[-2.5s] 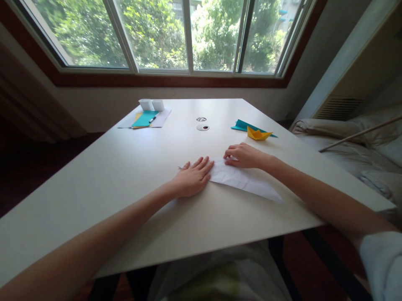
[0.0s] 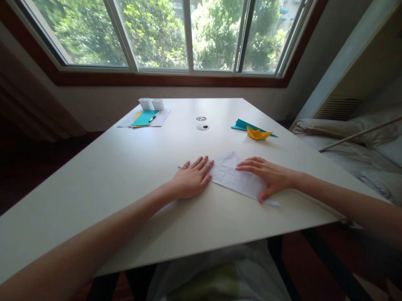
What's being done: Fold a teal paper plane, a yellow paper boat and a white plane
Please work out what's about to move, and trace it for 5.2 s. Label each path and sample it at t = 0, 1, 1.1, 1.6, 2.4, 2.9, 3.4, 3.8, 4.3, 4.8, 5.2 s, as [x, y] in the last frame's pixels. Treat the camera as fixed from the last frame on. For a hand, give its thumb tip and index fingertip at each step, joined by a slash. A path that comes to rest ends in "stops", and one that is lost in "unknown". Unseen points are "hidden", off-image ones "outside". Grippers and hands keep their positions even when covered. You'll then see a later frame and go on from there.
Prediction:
white square sheet of paper: [230, 174] [230, 173] [228, 171] [213, 158] [217, 152] [215, 160] [206, 167] [213, 179] [211, 169] [213, 169] [214, 164]
right hand: [260, 204]/[236, 170] [292, 202]/[251, 167] [275, 188]/[248, 163] [237, 167]/[229, 153] [245, 154]/[239, 152] [241, 165]/[232, 166] [236, 173]/[231, 175] [233, 175]/[225, 171] [237, 166]/[234, 151] [241, 162]/[240, 159] [244, 157]/[245, 157]

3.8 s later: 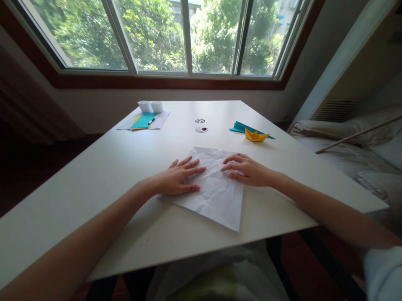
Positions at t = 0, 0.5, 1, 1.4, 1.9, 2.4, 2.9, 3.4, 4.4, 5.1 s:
white square sheet of paper: [211, 181] [209, 171] [211, 172] [212, 167] [214, 164] [214, 167] [213, 176] [211, 176] [210, 176] [207, 177]
left hand: [200, 189]/[207, 169] [184, 169]/[185, 155] [181, 170]/[173, 171] [180, 169]/[180, 165] [178, 164]/[178, 164] [176, 165]/[183, 165] [177, 164]/[182, 164] [174, 163]/[177, 163] [175, 160]/[184, 158] [186, 198]/[196, 185]
right hand: [230, 177]/[222, 174] [234, 169]/[232, 154] [238, 165]/[238, 161] [241, 160]/[243, 160] [244, 159]/[244, 158] [238, 161]/[230, 148] [224, 175]/[216, 177] [218, 198]/[213, 201] [223, 201]/[213, 205] [221, 200]/[212, 206]

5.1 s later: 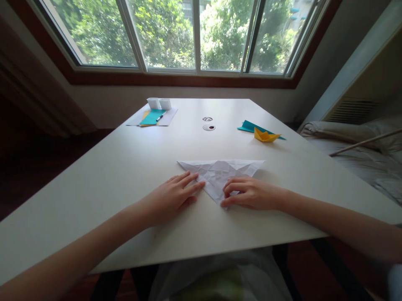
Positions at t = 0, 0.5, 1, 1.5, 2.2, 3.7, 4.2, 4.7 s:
left hand: [194, 197]/[205, 184] [194, 196]/[203, 188] [194, 198]/[197, 179] [194, 196]/[191, 173] [191, 183]/[189, 169] [214, 182]/[207, 164] unknown
right hand: [232, 201]/[223, 207] [232, 204]/[222, 209] [232, 203]/[222, 209] [233, 202]/[223, 209] [233, 202]/[223, 210] [223, 191]/[219, 172] [217, 176]/[218, 162] [232, 175]/[234, 163]

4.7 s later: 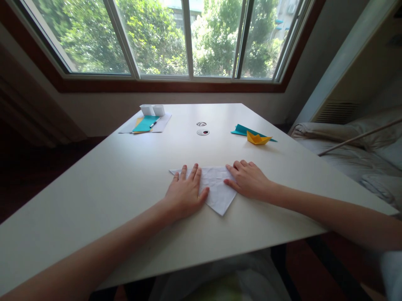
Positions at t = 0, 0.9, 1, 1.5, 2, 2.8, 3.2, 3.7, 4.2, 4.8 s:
white square sheet of paper: [215, 184] [216, 183] [215, 183] [212, 185] [209, 184] [208, 183] [212, 168] [216, 163] [211, 157] [210, 169]
left hand: [208, 187]/[200, 169] [208, 188]/[200, 169] [208, 188]/[201, 169] [204, 191]/[193, 170] [188, 181]/[181, 166] [177, 161]/[173, 151] [183, 169]/[172, 155] [194, 170]/[180, 148] [190, 169]/[187, 148] [190, 165]/[189, 159]
right hand: [225, 180]/[227, 168] [235, 173]/[232, 160] [222, 177]/[216, 164] [211, 183]/[205, 169] [235, 201]/[215, 168] [236, 160]/[230, 160] [235, 159]/[234, 159] [236, 150]/[237, 152] [238, 148]/[241, 137] [235, 155]/[230, 153]

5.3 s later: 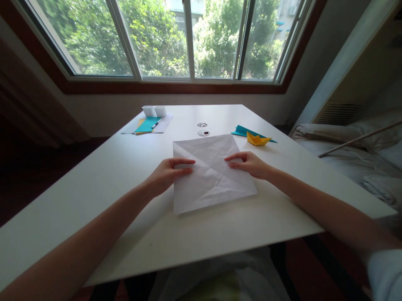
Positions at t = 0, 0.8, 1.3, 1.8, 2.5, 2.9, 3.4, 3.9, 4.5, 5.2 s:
white square sheet of paper: [210, 171] [209, 174] [209, 172] [217, 178] [213, 157] [211, 156] [210, 158] [209, 163] [210, 161] [217, 166]
left hand: [194, 170]/[194, 163] [191, 161]/[190, 158] [185, 157]/[183, 157] [190, 162]/[189, 162] [177, 146]/[186, 150] [191, 163]/[189, 148] [191, 161]/[191, 152] [193, 158]/[190, 151] [193, 154]/[190, 152] [211, 155]/[209, 156]
right hand: [230, 165]/[225, 160] [231, 161]/[227, 155] [235, 157]/[232, 154] unknown

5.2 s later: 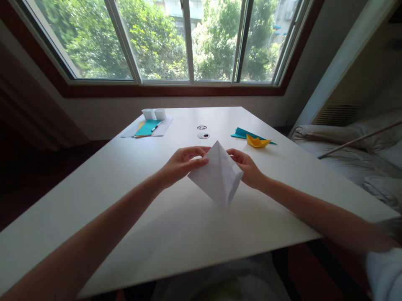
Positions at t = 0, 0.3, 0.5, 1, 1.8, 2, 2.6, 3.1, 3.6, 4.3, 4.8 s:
white square sheet of paper: [217, 172] [217, 176] [221, 175] [220, 174] [222, 171] [215, 166] [220, 169] [220, 175] [213, 180] stops
left hand: [211, 161]/[209, 162] [207, 165]/[207, 166] [204, 165]/[205, 165] [204, 155]/[209, 167] [208, 164]/[210, 161] [204, 161]/[203, 161] [209, 170]/[208, 153] [209, 187]/[214, 180] [211, 184]/[211, 186] unknown
right hand: [225, 160]/[222, 158] [223, 165]/[219, 161] [224, 166]/[220, 158] [223, 170]/[219, 164] [223, 164]/[214, 164] [236, 146]/[218, 160] [227, 159]/[226, 155] [228, 162]/[223, 156] [223, 180]/[219, 181] [219, 183]/[212, 172] [222, 180]/[213, 178]

